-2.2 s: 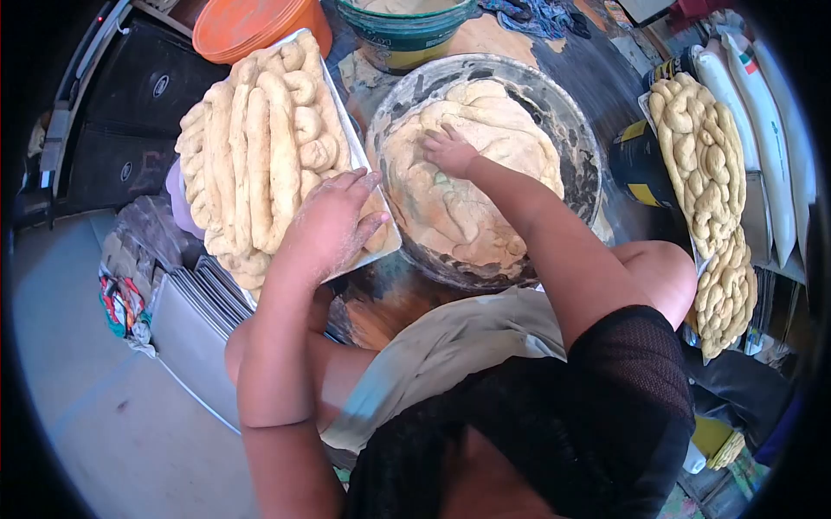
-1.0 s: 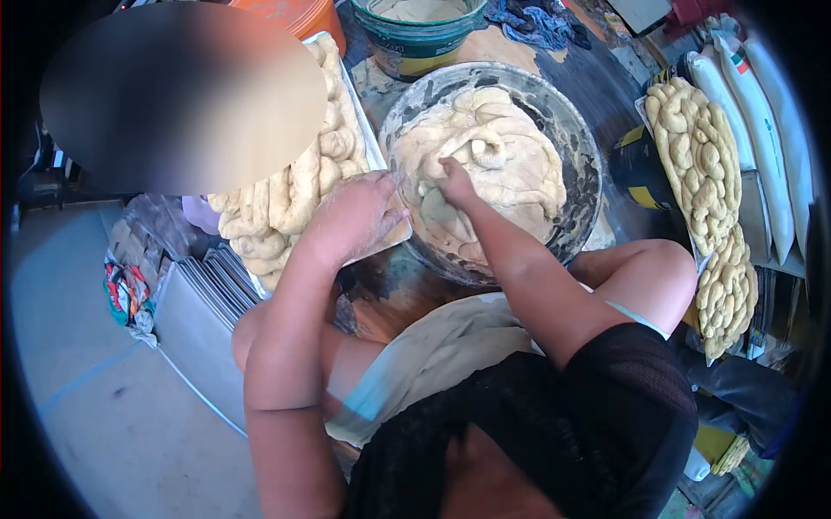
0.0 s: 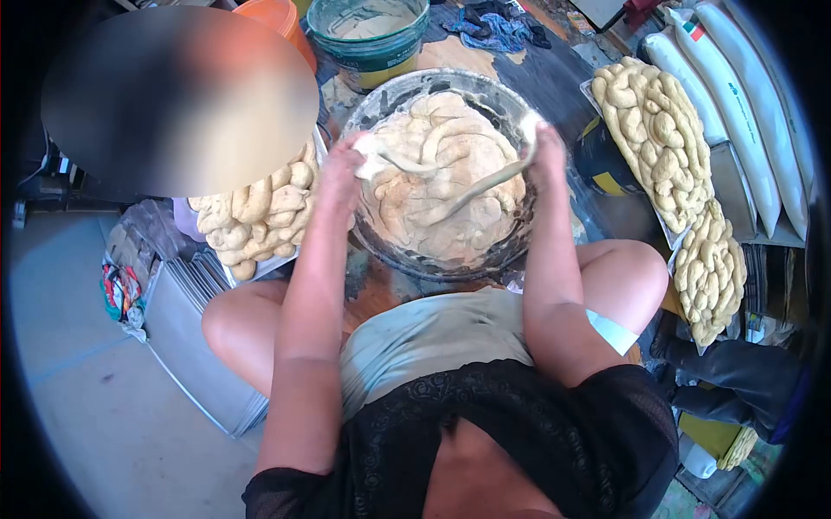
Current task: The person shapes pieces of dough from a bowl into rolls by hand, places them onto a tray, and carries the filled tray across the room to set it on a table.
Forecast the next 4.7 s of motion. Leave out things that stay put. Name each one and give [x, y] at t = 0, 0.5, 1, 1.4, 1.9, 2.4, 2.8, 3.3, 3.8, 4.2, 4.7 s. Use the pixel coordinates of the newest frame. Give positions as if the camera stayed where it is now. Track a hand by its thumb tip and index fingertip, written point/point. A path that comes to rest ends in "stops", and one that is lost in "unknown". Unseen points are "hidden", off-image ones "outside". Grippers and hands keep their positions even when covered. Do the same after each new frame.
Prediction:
long dough rope: [454, 201] [420, 189] [418, 208] [436, 216] [427, 138] [217, 178] [183, 185] [171, 208] [188, 174] [195, 167] [195, 167]
long dough rope: hidden hidden hidden hidden hidden hidden hidden hidden hidden [428, 172] [422, 193]
left hand: [368, 157]/[372, 131] [406, 175]/[397, 165] [413, 190]/[406, 180] [428, 231]/[421, 203] [438, 208]/[428, 196] [195, 205]/[216, 187] [184, 218]/[193, 214] [180, 217]/[189, 203] [231, 187]/[210, 181] [269, 168]/[232, 145] [338, 160]/[321, 123]
right hand: [539, 124]/[531, 122] [432, 209]/[428, 187] [429, 238]/[410, 222] [448, 222]/[458, 198] [471, 134]/[457, 62] [288, 102]/[283, 82] [191, 106]/[185, 97] [213, 257]/[202, 211] [255, 176]/[235, 158] [442, 174]/[445, 155] [428, 205]/[430, 191]

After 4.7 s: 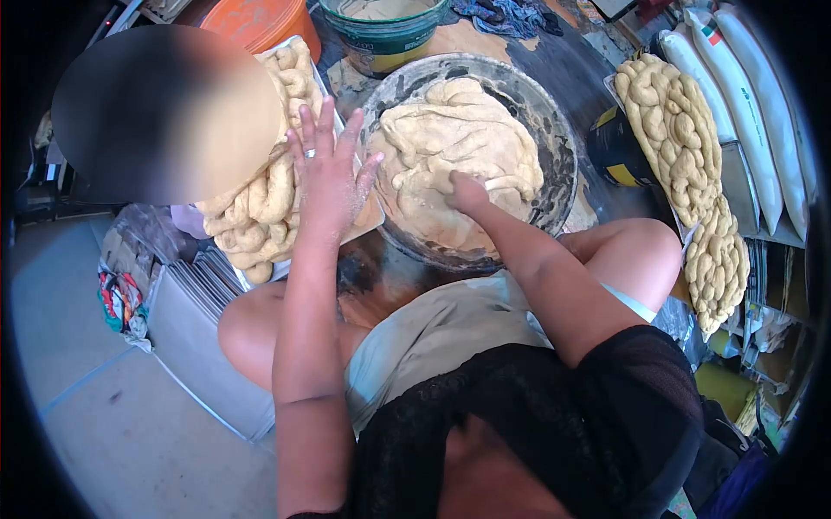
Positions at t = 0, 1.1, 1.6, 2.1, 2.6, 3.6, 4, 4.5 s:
long dough rope: [444, 183] [455, 203] [445, 211] [416, 168] [282, 163] [213, 155] [191, 178] [185, 175]
left hand: [379, 153]/[361, 111] [429, 245]/[422, 221] [448, 208]/[443, 191] [396, 146]/[433, 139] [58, 195]/[106, 130] [235, 185]/[246, 160] [143, 211]/[148, 207] [158, 168]/[164, 162]
right hand: [450, 195]/[452, 181] [495, 177]/[489, 154] [440, 221]/[438, 190] [418, 189]/[427, 139] [438, 217]/[432, 198] [183, 74]/[176, 99] [247, 124]/[249, 114] [176, 165]/[175, 145]

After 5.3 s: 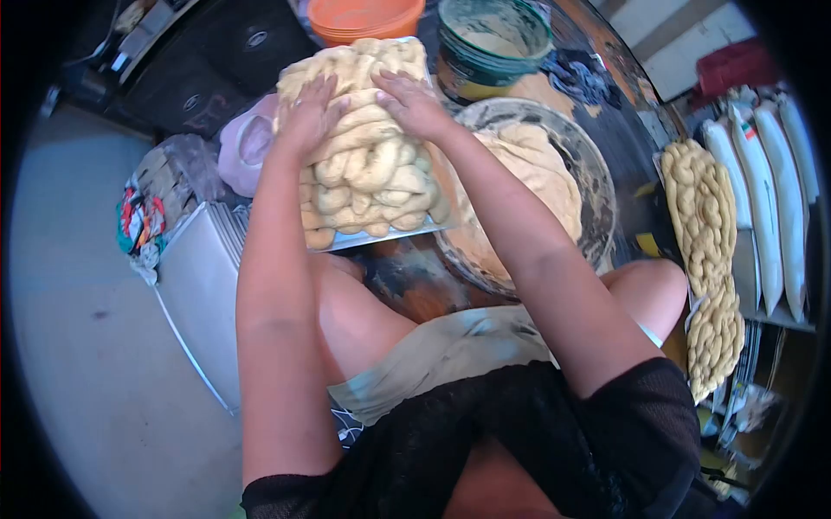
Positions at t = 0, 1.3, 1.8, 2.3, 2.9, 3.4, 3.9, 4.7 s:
long dough rope: hidden [514, 216] [532, 211] [483, 186] [535, 177] [537, 231] [491, 239] [497, 116]
left hand: [340, 98]/[324, 70] [434, 142]/[424, 97] [524, 243]/[529, 189] [514, 176]/[518, 147] [534, 216]/[519, 164] [511, 214]/[507, 202] [479, 257]/[477, 234] [464, 24]/outside
right hand: [377, 96]/[376, 76] [524, 245]/[526, 232] [535, 225]/[525, 217] [473, 257]/[470, 239] [564, 157]/[535, 155] [576, 186]/[569, 193] [502, 247]/[502, 224] [510, 243]/[512, 241]

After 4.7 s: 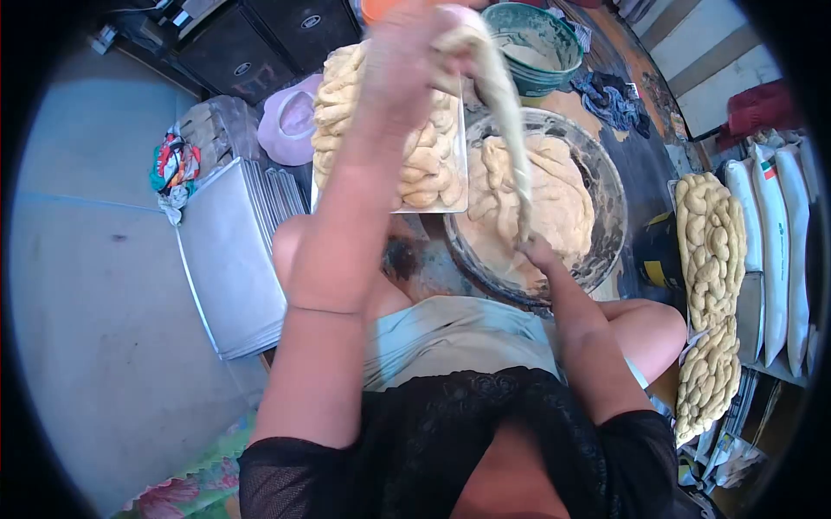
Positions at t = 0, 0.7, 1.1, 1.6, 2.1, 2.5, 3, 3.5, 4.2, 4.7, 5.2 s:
long dough rope: [506, 110] [510, 94] [385, 50] [366, 43] [372, 62] [366, 63] [377, 67] hidden hidden hidden hidden
left hand: [453, 19]/[473, 2] [401, 83]/[397, 66] [356, 37]/[347, 19] [313, 77]/[319, 68] [320, 60]/[319, 54] [301, 48]/[305, 42] [331, 74]/[333, 61] [207, 15]/[200, 14] outside [185, 3]/[167, 6] outside
right hand: [515, 241]/[517, 240] [565, 19]/[555, 15] [329, 30]/[338, 36] [385, 27]/[400, 8] [391, 49]/[405, 41] [391, 38]/[410, 34] [393, 18]/[399, 5] [311, 75]/[325, 53] [314, 79]/[318, 55] unknown

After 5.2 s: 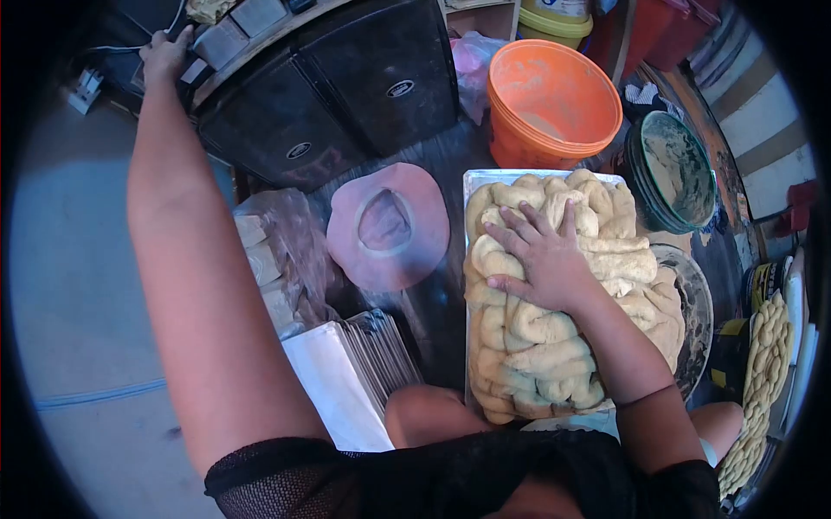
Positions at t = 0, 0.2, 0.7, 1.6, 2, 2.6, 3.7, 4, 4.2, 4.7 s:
smartphone: [192, 71] [192, 71] [216, 173] hidden hidden hidden hidden hidden hidden hidden
left hand: [188, 30]/[162, 33] [187, 41]/[156, 55] [184, 240]/[181, 210] [625, 391]/[610, 351] [604, 360]/[577, 316] [524, 269]/[480, 243] [658, 443]/[670, 414] [654, 444]/[665, 417] [652, 441]/[660, 414] [653, 428]/[659, 403]
right hand: [495, 282]/[492, 225] [495, 280]/[493, 223] [503, 281]/[513, 222] unknown

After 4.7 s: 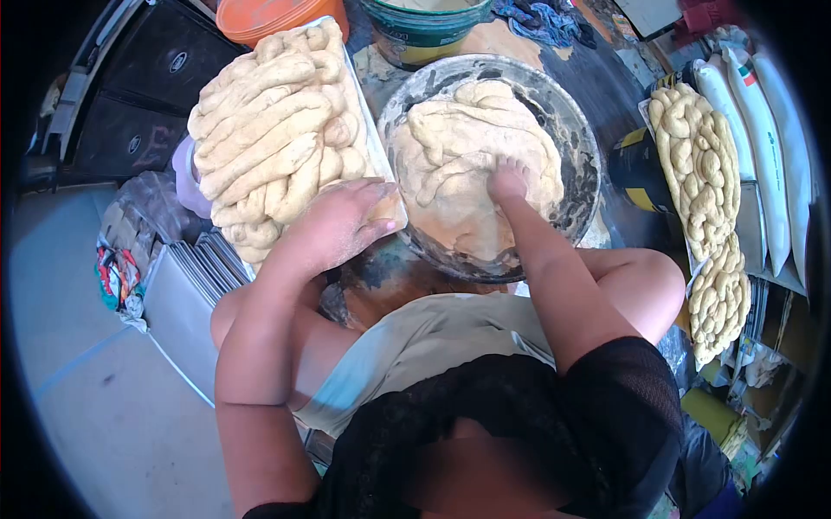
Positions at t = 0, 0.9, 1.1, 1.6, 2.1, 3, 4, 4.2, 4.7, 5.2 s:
long dough rope: [474, 169] [552, 155] [494, 216] [165, 68] [202, 93] [209, 109] [226, 84] stops
long dough rope: hidden hidden hidden hidden hidden [433, 109] [436, 126] [463, 115] [483, 102] [511, 193]
left hand: [390, 224]/[394, 189] [474, 227]/[461, 200] [435, 251]/[426, 219] [176, 151]/[155, 136] [204, 173]/[202, 162] [215, 155]/[200, 133] [247, 126]/[217, 108] [317, 149]/[296, 110] [355, 158]/[348, 123] [373, 171]/[366, 134]
right hand: [491, 176]/[497, 158] [666, 91]/[652, 70] [533, 135]/[526, 127] [222, 33]/[219, 12] [261, 48]/[254, 39] [224, 99]/[226, 75] [475, 126]/[497, 110] [489, 203]/[518, 191] [508, 125]/[519, 101] [451, 214]/[454, 202]

